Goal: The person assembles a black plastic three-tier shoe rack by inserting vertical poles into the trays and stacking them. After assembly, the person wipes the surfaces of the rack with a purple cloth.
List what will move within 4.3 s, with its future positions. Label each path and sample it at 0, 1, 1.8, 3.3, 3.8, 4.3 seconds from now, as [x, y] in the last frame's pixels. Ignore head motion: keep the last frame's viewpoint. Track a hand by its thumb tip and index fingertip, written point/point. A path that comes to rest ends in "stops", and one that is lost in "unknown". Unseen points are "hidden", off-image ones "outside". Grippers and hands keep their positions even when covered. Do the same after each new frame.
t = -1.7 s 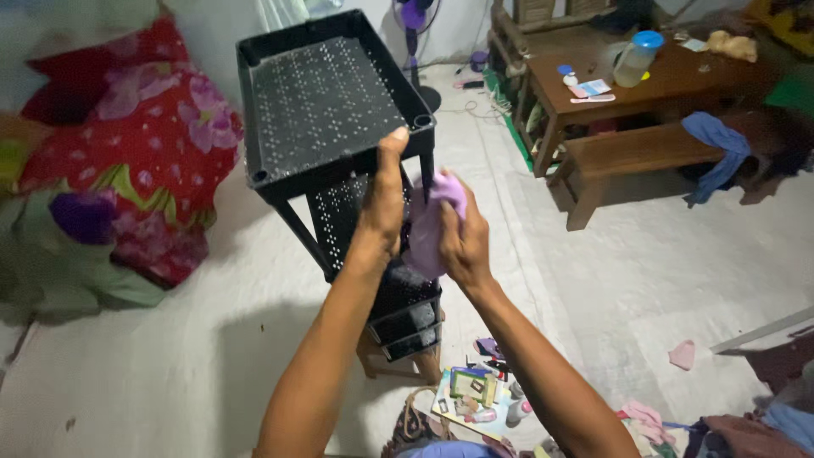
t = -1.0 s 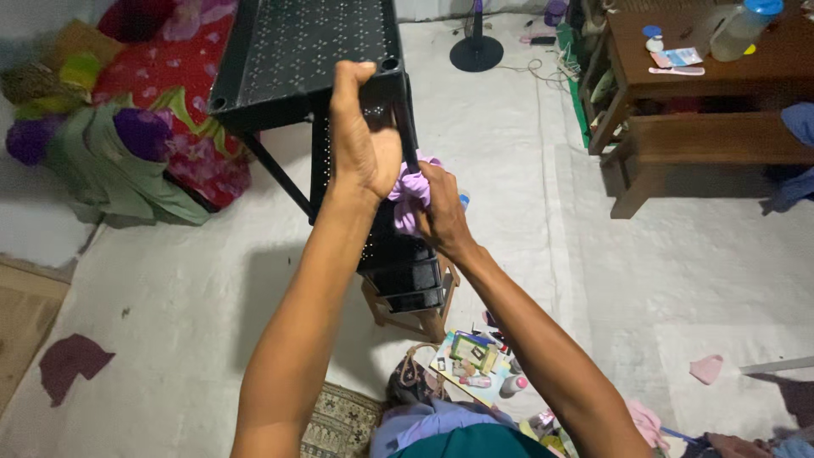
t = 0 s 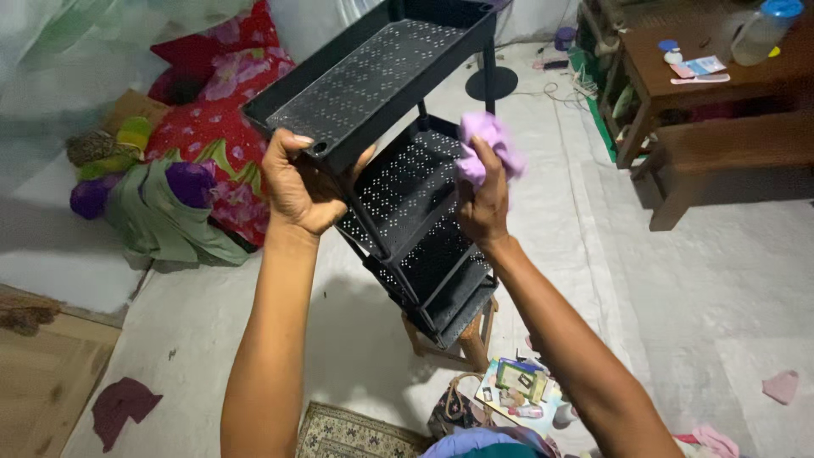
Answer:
black plastic tiered rack: [404, 178] [404, 192] [402, 200] [385, 190] [415, 175] [414, 161]
light purple cloth: [488, 146] [479, 95] [453, 106] [531, 98] [533, 174] [481, 201]
left hand: [302, 133]/[329, 106] [307, 138]/[324, 124] [381, 85]/[378, 99] [395, 91]/[380, 96] [427, 126]/[391, 90] [412, 129]/[380, 110]
right hand: [461, 172]/[474, 141] [448, 46]/[447, 8] [409, 72]/[407, 54] [508, 72]/[510, 37] [479, 194]/[473, 172] [465, 205]/[455, 195]

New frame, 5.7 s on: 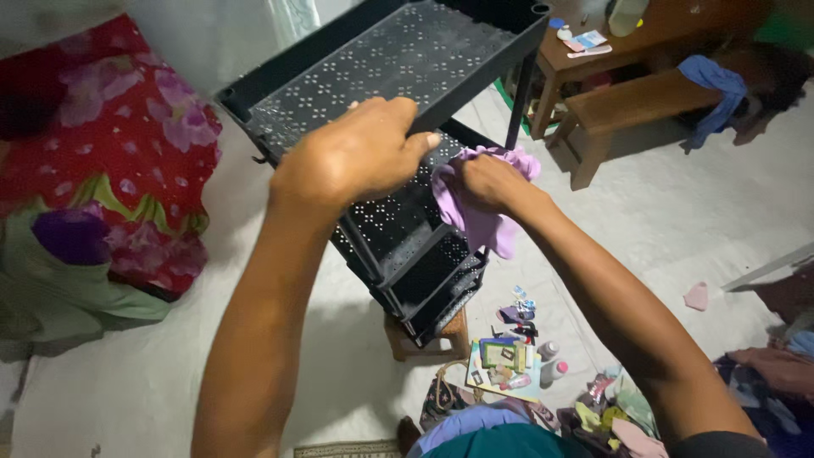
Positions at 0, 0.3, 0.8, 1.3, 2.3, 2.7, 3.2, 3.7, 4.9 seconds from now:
black plastic tiered rack: [407, 191] [416, 173] [405, 191] [413, 180] [411, 175] [412, 176] [409, 178] stops
light purple cloth: [483, 201] [425, 246] [421, 209] [424, 193] [395, 235] [391, 241] [418, 218] [402, 231] [473, 166]
left hand: [431, 135]/[400, 128] [431, 140]/[402, 127] [429, 146]/[401, 134] [384, 152]/[396, 113] [399, 168]/[380, 118] [395, 174]/[383, 123] [386, 169]/[387, 122] [387, 172]/[387, 132] [380, 160]/[385, 126]
right hand: [444, 183]/[453, 183] [380, 224]/[361, 210] [411, 166]/[408, 147] [419, 172]/[422, 160] [403, 219]/[414, 203] [419, 245]/[400, 227] [427, 222]/[417, 204] [354, 224]/[351, 214] [438, 204]/[435, 189]

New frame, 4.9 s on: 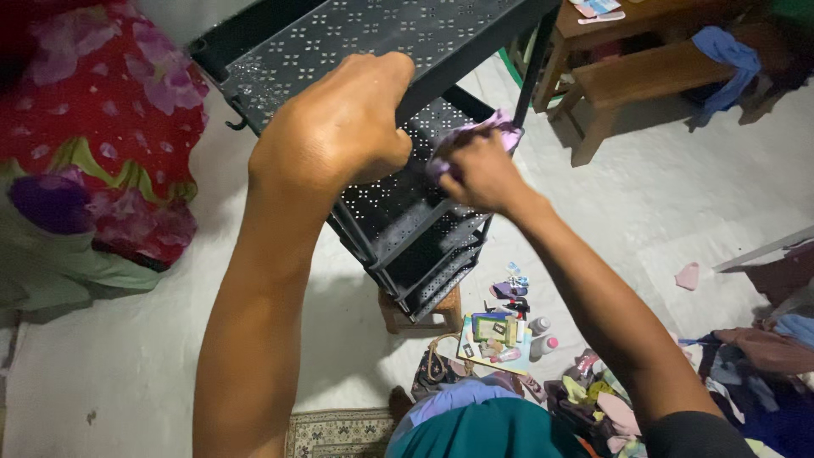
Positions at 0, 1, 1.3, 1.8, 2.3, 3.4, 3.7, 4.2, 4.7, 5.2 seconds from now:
black plastic tiered rack: [410, 159] [404, 147] [398, 177] [385, 197] [370, 217] [334, 214] [329, 220] [344, 209] [350, 212] [338, 226]
light purple cloth: [477, 142] [439, 152] [432, 159] [470, 126] [486, 117] [311, 104] [350, 54] [308, 57] [349, 80] outside
left hand: [378, 134]/[385, 95] [301, 126]/[284, 162] [274, 116]/[287, 184] [309, 138]/[311, 183] [319, 155]/[321, 198] [341, 187]/[323, 214] [317, 171]/[308, 202] [314, 164]/[310, 210] [314, 164]/[310, 206] [302, 178]/[308, 218]
right hand: [439, 183]/[435, 167] [338, 200]/[308, 127] [419, 87]/[423, 65] [398, 124]/[385, 87] [474, 42]/[470, 29] [192, 56]/[189, 39] outside [349, 106]/[300, 70] [381, 132]/[359, 91] [473, 3]/outside

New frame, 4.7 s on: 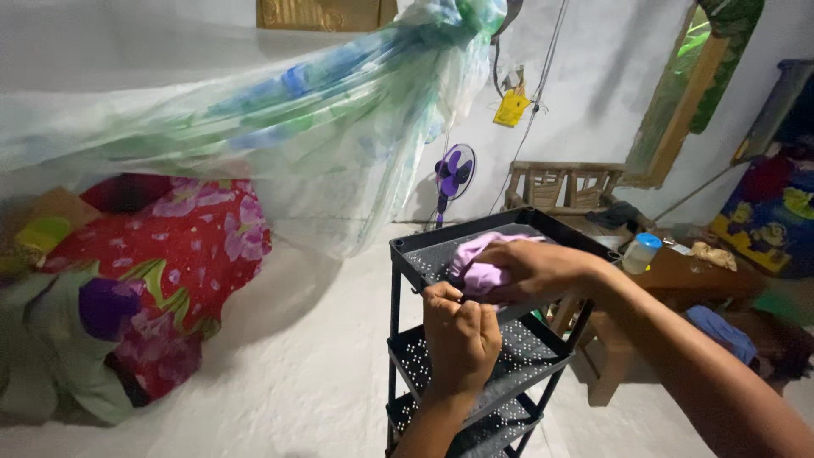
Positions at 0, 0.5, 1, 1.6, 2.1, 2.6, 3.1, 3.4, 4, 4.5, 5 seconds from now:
black plastic tiered rack: [499, 333] [490, 341] [482, 331] [483, 332] [481, 325] [489, 316] [480, 321] [484, 313] [486, 323] stops
light purple cloth: [486, 261] [558, 234] [522, 340] [527, 357] [500, 394] [487, 387] [567, 339] [495, 396] [465, 433] [495, 417] [506, 404]
left hand: [481, 300]/[474, 324] [477, 305]/[467, 332] [462, 374]/[450, 401] [459, 369]/[456, 392] [456, 370]/[455, 394] [453, 368]/[452, 381] [454, 377]/[451, 397] [449, 374]/[446, 388] [449, 375]/[448, 393] stops
right hand: [501, 294]/[487, 268] [570, 241]/[566, 212] [516, 386]/[516, 359] [510, 380]/[513, 360] [538, 389]/[528, 370] [474, 447]/[473, 415] [537, 361]/[538, 348] [474, 446]/[474, 416] [474, 454]/[470, 429] [479, 438]/[474, 433] [504, 421]/[507, 403]

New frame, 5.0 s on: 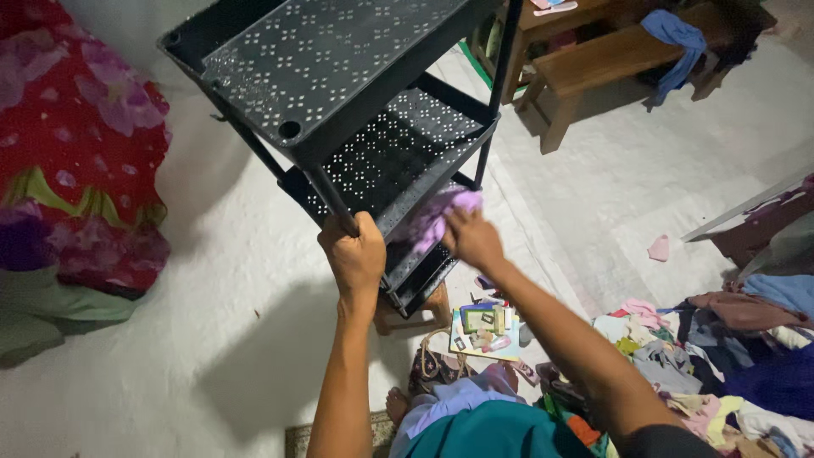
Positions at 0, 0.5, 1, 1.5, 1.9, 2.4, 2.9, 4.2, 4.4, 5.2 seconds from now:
black plastic tiered rack: [384, 142] [372, 141] [380, 146] [383, 141] [382, 142] [395, 148] [406, 150] [407, 154] [407, 155] [415, 156]
light purple cloth: [441, 215] [414, 245] [435, 231] [439, 232] [434, 228] [425, 230] [418, 248] [409, 244] [408, 244] [427, 239]
right hand: [442, 232]/[443, 214] [404, 280]/[406, 277] [431, 210]/[426, 207] [399, 264]/[401, 244] [388, 251]/[394, 246] [384, 265]/[385, 251] [385, 267]/[380, 262] [375, 255]/[366, 233] [389, 232]/[386, 210] [421, 224]/[424, 206]

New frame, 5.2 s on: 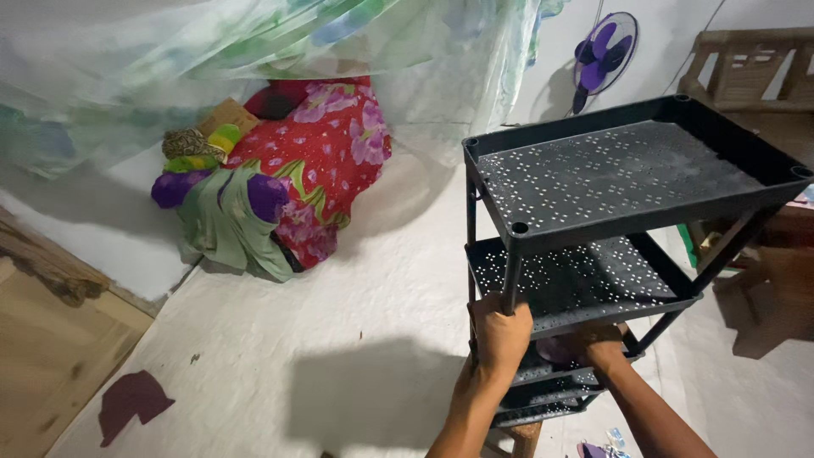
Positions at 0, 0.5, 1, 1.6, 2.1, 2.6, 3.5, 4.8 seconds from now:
light purple cloth: [557, 349] [559, 354] [576, 360] [552, 349] [606, 346] [545, 361] [544, 346] [590, 361]
right hand: [557, 331]/[568, 315] [517, 362]/[512, 347] [521, 354]/[530, 351] [488, 346]/[486, 325] [541, 333]/[547, 320] [496, 367]/[496, 355] [494, 319]/[496, 315] [533, 366]/[539, 365]

